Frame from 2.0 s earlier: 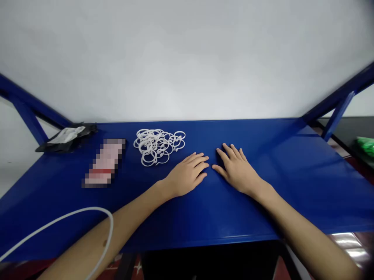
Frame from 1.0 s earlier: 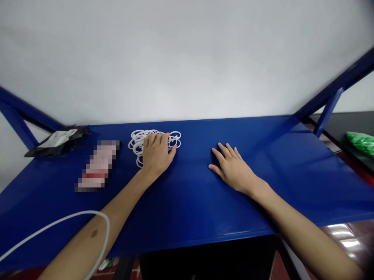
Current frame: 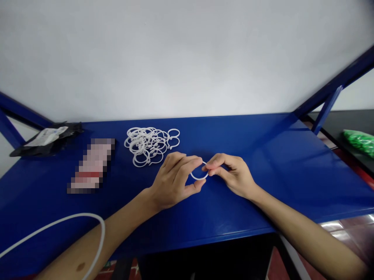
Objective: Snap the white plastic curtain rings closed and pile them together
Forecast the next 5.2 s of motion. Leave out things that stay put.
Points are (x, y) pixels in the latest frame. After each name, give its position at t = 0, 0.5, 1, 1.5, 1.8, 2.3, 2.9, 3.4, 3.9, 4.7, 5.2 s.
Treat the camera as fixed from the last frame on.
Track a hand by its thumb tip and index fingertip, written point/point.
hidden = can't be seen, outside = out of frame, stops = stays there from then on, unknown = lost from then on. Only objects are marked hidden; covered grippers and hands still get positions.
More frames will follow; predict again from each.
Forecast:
white plastic curtain ring: (199, 170) (199, 170) (210, 159) (221, 154) (227, 148) stops
white plastic curtain ring: (173, 142) (173, 142) (173, 142) (182, 151) (186, 157) (194, 169) (198, 161) (198, 166) (200, 171) (222, 144) (224, 142)
white plastic curtain ring: (174, 133) (174, 133) (174, 133) (178, 145) (178, 147) (178, 151) (178, 151) (178, 151) (178, 151) (181, 154) (204, 164)
left hand: (202, 174)/(205, 163) (201, 174)/(204, 162) (180, 150)/(177, 144) (184, 153)/(184, 155) (185, 154)/(188, 153) (195, 167)/(204, 156) (199, 169)/(201, 152) (199, 168)/(201, 158) (203, 174)/(203, 165) (184, 159)/(182, 159) (196, 169)/(201, 169)
right hand: (209, 171)/(208, 171) (206, 172)/(207, 172) (209, 157)/(209, 154) (218, 148)/(215, 146) (226, 141)/(226, 136) (195, 180)/(197, 171) (207, 165)/(202, 159) (205, 171)/(202, 161) (207, 172)/(208, 173) (226, 139)/(227, 141) (207, 159)/(205, 154)

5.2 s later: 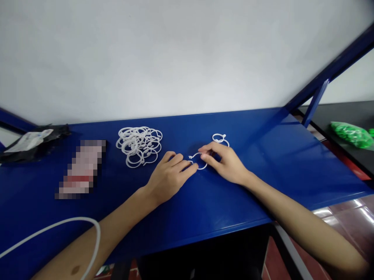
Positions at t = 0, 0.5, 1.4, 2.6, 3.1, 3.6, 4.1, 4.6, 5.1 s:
white plastic curtain ring: (199, 161) (192, 166) (194, 165) (216, 134) (222, 133) stops
white plastic curtain ring: hidden hidden hidden hidden hidden (201, 164) (198, 159) (193, 165) (192, 170)
left hand: (191, 166)/(196, 166) (187, 161)/(193, 163) (198, 169)/(195, 158) (167, 146)/(163, 145) (164, 146)/(168, 146) (195, 174)/(198, 175) (194, 167)/(191, 161) (193, 171)/(194, 160) (199, 175)/(195, 164)
right hand: (201, 156)/(199, 151) (198, 164)/(199, 159) (201, 166)/(197, 161) (224, 134)/(221, 132) (225, 135)/(225, 131) (200, 160)/(194, 155) (203, 161)/(197, 158) (203, 169)/(198, 157) (202, 172)/(200, 169)

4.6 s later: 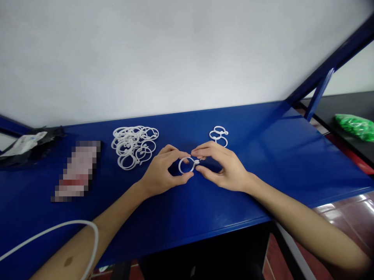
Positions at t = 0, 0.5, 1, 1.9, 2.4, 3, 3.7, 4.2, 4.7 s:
white plastic curtain ring: (187, 165) (186, 171) (196, 150) (216, 142) (225, 138) stops
white plastic curtain ring: hidden hidden hidden (162, 137) (187, 156) (188, 162) (187, 166) (223, 127) (222, 128)
white plastic curtain ring: hidden hidden hidden hidden (152, 137) (152, 137) (152, 137) (152, 137) (185, 152)
left hand: (190, 171)/(190, 159) (196, 175)/(191, 163) (182, 155)/(176, 137) (169, 144)/(168, 147) (189, 165)/(192, 165) (192, 168)/(193, 152) (193, 171)/(192, 157) (160, 142)/(157, 141) (183, 157)/(183, 156)
right hand: (198, 168)/(193, 156) (197, 172)/(196, 169) (203, 151)/(204, 150) (207, 144)/(206, 140) (195, 171)/(194, 163) (198, 166)/(194, 162) (198, 165)/(194, 165) (229, 127)/(228, 124) (222, 128)/(226, 128)

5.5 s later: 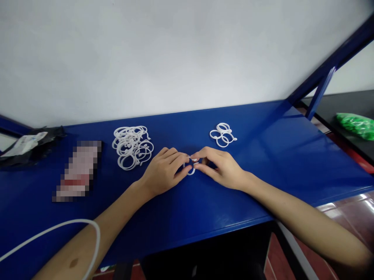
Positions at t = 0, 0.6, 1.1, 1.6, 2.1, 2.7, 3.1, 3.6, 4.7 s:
white plastic curtain ring: (191, 167) (190, 166) (195, 154) (218, 131) hidden hidden hidden hidden hidden
white plastic curtain ring: hidden hidden hidden hidden (191, 154) (194, 155) (192, 158) (193, 170) (225, 128)
left hand: (189, 164)/(189, 163) (195, 172)/(193, 159) (191, 164)/(185, 147) (160, 148)/(165, 145) (190, 165)/(192, 168) (185, 159)/(184, 159) (185, 156)/(184, 160) (193, 171)/(196, 159) (183, 164)/(183, 151)
right hand: (196, 168)/(193, 160) (200, 166)/(197, 166) (203, 154)/(201, 153) (225, 126)/(226, 126) (200, 152)/(195, 143) (201, 154)/(197, 148) (196, 166)/(195, 155) (196, 171)/(195, 167) (231, 125)/(232, 127)

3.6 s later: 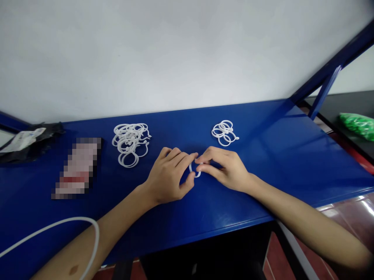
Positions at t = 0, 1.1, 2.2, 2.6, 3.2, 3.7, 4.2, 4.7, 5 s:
white plastic curtain ring: (195, 169) (227, 126) hidden hidden hidden hidden hidden hidden hidden
white plastic curtain ring: hidden (177, 161) (195, 164) (195, 168) (196, 169) (205, 151) (243, 128) (242, 136) (241, 136)
left hand: (194, 170)/(198, 157) (185, 162)/(184, 150) (196, 170)/(198, 155) (200, 176)/(199, 158) (197, 175)/(201, 162) (179, 149)/(173, 135) (164, 142)/(164, 135) (163, 142)/(165, 135) (158, 138)/(161, 131)
right hand: (198, 170)/(197, 166) (233, 124)/(234, 126) (197, 161)/(195, 159) (196, 160)/(192, 163) (196, 181)/(195, 174) (206, 153)/(207, 154) (246, 119)/(241, 122) (240, 125)/(239, 125) (239, 122)/(238, 123)

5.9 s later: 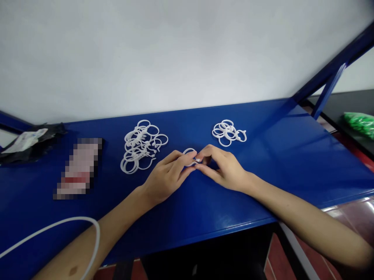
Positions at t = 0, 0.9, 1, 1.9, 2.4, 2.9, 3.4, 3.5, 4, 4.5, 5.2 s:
white plastic curtain ring: (191, 156) (193, 164) (200, 149) (212, 140) stops
white plastic curtain ring: (161, 140) (161, 140) (161, 140) (174, 144) (193, 159) (194, 168) (194, 172) (195, 170) (226, 129) hidden hidden
white plastic curtain ring: hidden hidden hidden hidden (158, 148) (158, 148) (158, 148) (158, 148) (169, 152) (181, 157) (194, 163)
left hand: (192, 166)/(199, 153) (197, 172)/(198, 154) (190, 160)/(186, 141) (178, 150)/(179, 148) (191, 165)/(193, 148) (199, 177)/(198, 158) (201, 179)/(195, 165) (202, 180)/(196, 162) (171, 152)/(174, 146) (183, 156)/(189, 155) (188, 164)/(192, 154)
right hand: (197, 167)/(199, 161) (203, 163)/(197, 163) (209, 150)/(204, 150) (212, 144)/(209, 141) (199, 159)/(196, 158) (197, 161)/(196, 164) (199, 175)/(196, 177) (202, 172)/(199, 176) (225, 130)/(225, 134) (220, 134)/(218, 135) (198, 165)/(197, 166)

